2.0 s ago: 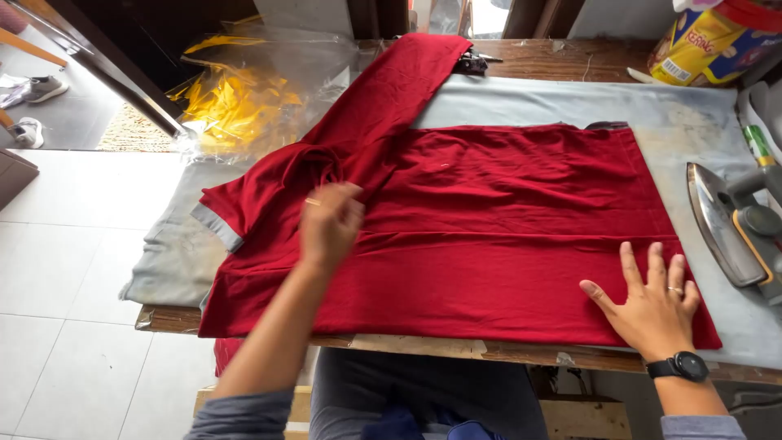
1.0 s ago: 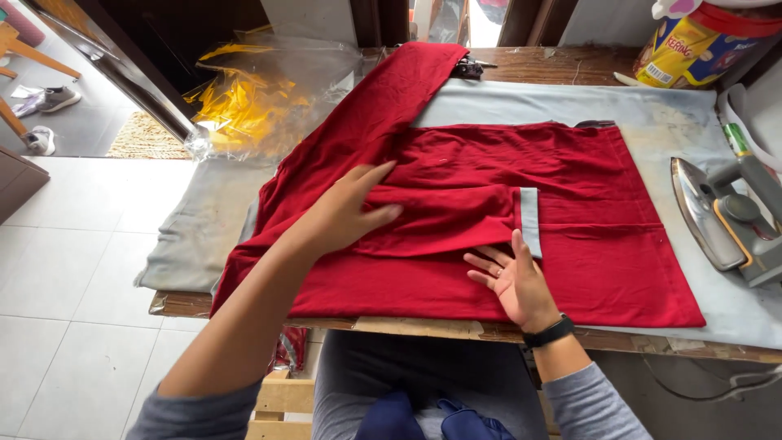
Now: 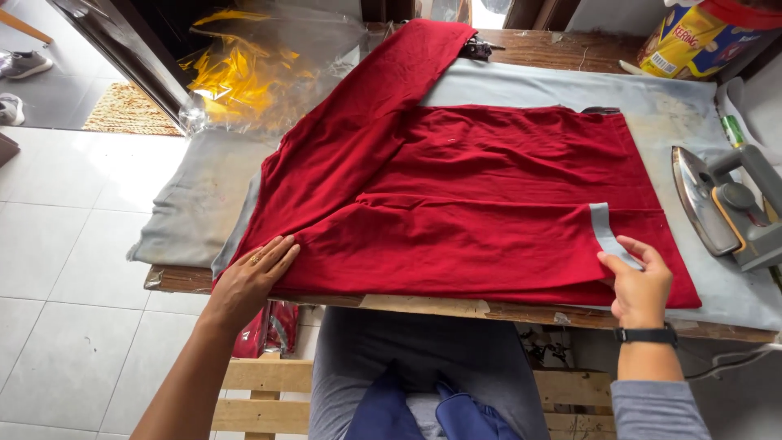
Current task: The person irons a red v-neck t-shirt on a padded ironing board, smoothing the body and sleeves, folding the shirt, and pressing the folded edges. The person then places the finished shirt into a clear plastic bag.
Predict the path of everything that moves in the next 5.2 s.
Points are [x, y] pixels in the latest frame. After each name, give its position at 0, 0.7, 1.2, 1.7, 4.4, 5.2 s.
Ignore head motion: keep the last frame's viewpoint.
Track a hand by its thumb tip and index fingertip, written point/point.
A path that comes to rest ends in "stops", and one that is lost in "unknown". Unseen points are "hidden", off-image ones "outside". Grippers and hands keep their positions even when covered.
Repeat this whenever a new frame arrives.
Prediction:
red long-sleeved shirt with grey trim: [446, 196] [445, 201] [448, 185] [442, 167] [445, 188] [436, 194]
left hand: [258, 274]/[298, 247] [246, 289]/[278, 253] [230, 278]/[239, 278] [230, 283]/[238, 280] [382, 233]/[385, 210] [382, 258]/[365, 221]
right hand: [598, 252]/[619, 239] [476, 223]/[473, 209] [367, 183]/[377, 188] [368, 203]/[370, 188] unknown

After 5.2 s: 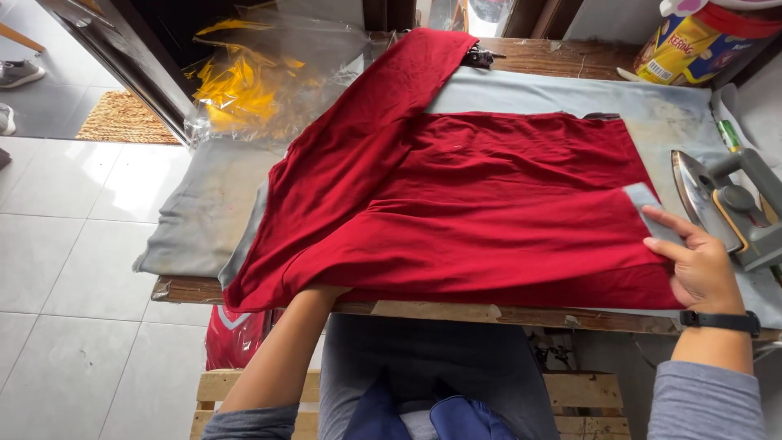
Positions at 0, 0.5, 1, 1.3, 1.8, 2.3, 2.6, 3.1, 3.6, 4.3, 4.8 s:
red long-sleeved shirt with grey trim: [446, 202] [447, 203] [445, 203] [442, 202] [454, 200] [448, 191] [451, 184] [454, 197] [453, 201] [445, 198] [440, 204]
left hand: [395, 266]/[375, 229] [348, 308]/[317, 281] [289, 281]/[280, 277] [290, 294]/[273, 292] [257, 288]/[257, 294] [242, 281]/[224, 282] [239, 294]/[233, 283] [236, 303]/[241, 293] [267, 296]/[274, 290] [415, 231]/[410, 202] [347, 173]/[334, 154]
right hand: [638, 245]/[641, 212] [614, 265]/[616, 238] [636, 241]/[648, 211] [624, 264]/[629, 236] [371, 200]/[385, 204] [370, 198]/[366, 199] [377, 200]/[383, 200] [374, 195]/[382, 190] [467, 212]/[475, 201] [543, 254]/[559, 223] [578, 238]/[598, 212]

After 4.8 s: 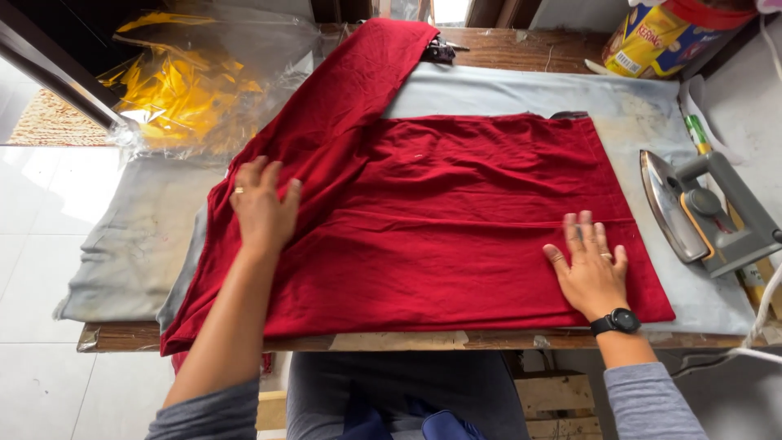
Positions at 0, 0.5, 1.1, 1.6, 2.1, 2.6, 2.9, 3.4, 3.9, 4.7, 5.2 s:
red long-sleeved shirt with grey trim: [401, 218] [399, 222] [380, 206] [375, 206] [375, 208] [377, 210] [379, 213] [379, 219] [378, 216] [364, 211] [375, 220]
grey electric iron: [694, 210] [694, 210] [694, 210] [694, 210] [694, 210] [694, 210] [694, 210] [694, 210] [690, 200] [404, 149] [302, 177]
left hand: [297, 187]/[280, 167] [273, 153]/[256, 141] [209, 141]/[209, 141] [215, 143]/[210, 140] [216, 137]/[209, 134] [232, 144]/[221, 139] [227, 152]/[215, 135] [216, 154]/[213, 144] [217, 149]/[214, 147] [220, 150]/[213, 151] [216, 175]/[207, 182]
right hand: [546, 247]/[566, 217] [517, 158]/[528, 134] [545, 116]/[543, 112] [373, 127]/[371, 111] [371, 114]/[381, 111] [368, 112]/[375, 103] [576, 119]/[568, 100] [612, 117]/[621, 116] [704, 168]/[755, 201] [400, 156]/[431, 132] [302, 188]/[313, 158]

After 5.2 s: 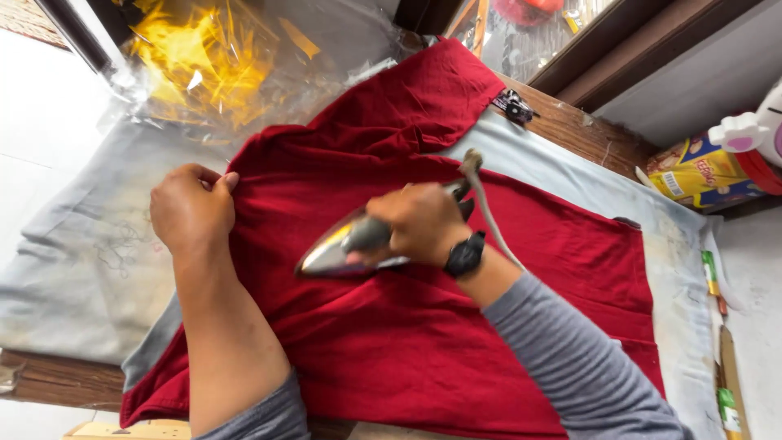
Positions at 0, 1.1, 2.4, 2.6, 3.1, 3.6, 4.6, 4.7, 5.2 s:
red long-sleeved shirt with grey trim: [409, 284] [403, 282] [397, 298] [393, 293] [381, 294] [431, 329] [444, 335] [447, 336] [440, 309]
grey electric iron: [373, 242] [684, 312] [714, 324] stops
left hand: [231, 177]/[215, 183] [276, 147]/[255, 143] [234, 272]/[238, 258] [238, 263]/[225, 240] [328, 156]/[316, 134] [357, 254]/[338, 270] outside outside [222, 212]/[206, 217]
right hand: [357, 244]/[381, 212] [677, 270]/[715, 302] [663, 368]/[646, 364] [650, 378]/[632, 360] [563, 359]/[585, 326] [565, 362]/[587, 325] [570, 371]/[591, 331] [572, 372]/[592, 333] [567, 367]/[588, 330]

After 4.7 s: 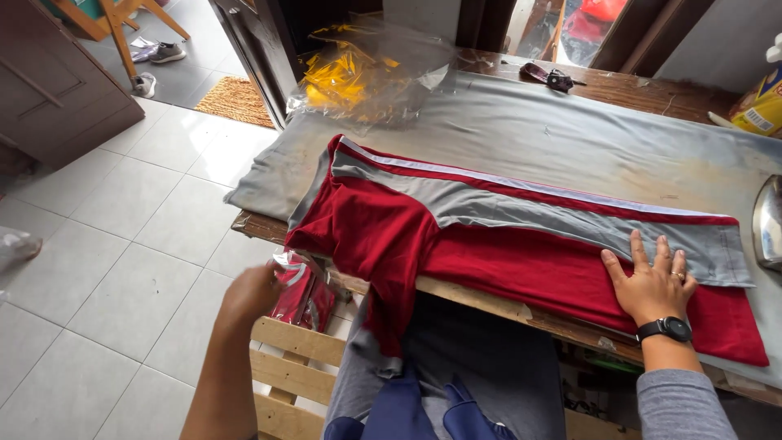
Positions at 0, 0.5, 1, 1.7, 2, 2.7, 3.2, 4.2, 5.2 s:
red long-sleeved shirt with grey trim: [495, 238] [497, 234] [486, 241] [472, 250] [480, 249] [484, 242] [484, 245] [478, 225] [478, 225]
grey electric iron: [770, 222] [770, 222] [770, 222] [770, 222] [770, 222] [770, 222] [770, 222] [757, 185] [625, 247]
left hand: [280, 283]/[284, 273] [341, 146]/[333, 151] [335, 150]/[338, 135] [335, 151]/[333, 130] [340, 153]/[335, 134] [427, 222]/[432, 226] [430, 230]/[430, 227] [433, 240]/[443, 166] [432, 243]/[429, 167]
right hand: [606, 253]/[636, 231] [604, 252]/[634, 231] [657, 263]/[640, 256] [723, 246]/[698, 234] [679, 237]/[679, 212] [696, 292]/[680, 279] [715, 287]/[685, 275] [757, 180]/outside [609, 261]/[638, 236]

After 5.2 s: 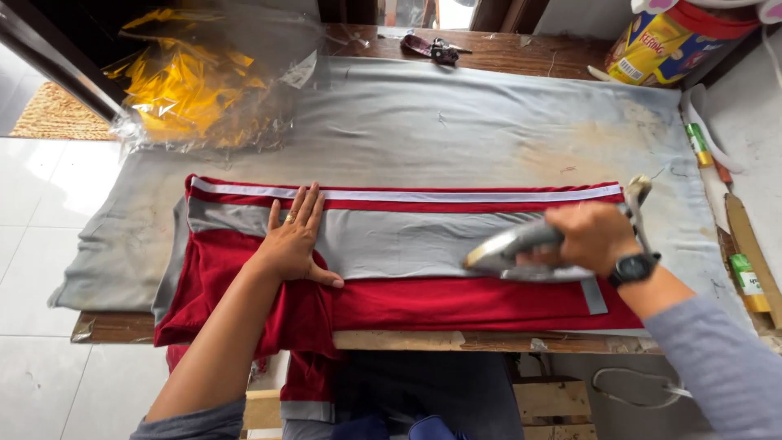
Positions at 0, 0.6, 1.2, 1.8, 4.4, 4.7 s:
grey electric iron: [544, 251] [558, 239] [422, 221] [272, 200] [365, 220] [283, 211]
left hand: [347, 293]/[323, 198] [343, 290]/[322, 195] [228, 210]/[220, 183] [201, 213]/[196, 181] outside [268, 420]/[261, 435]
right hand: [531, 260]/[553, 229] [538, 243]/[575, 221] [402, 227]/[444, 201] [267, 187]/[295, 179] [358, 208]/[396, 177] [286, 185]/[309, 171]

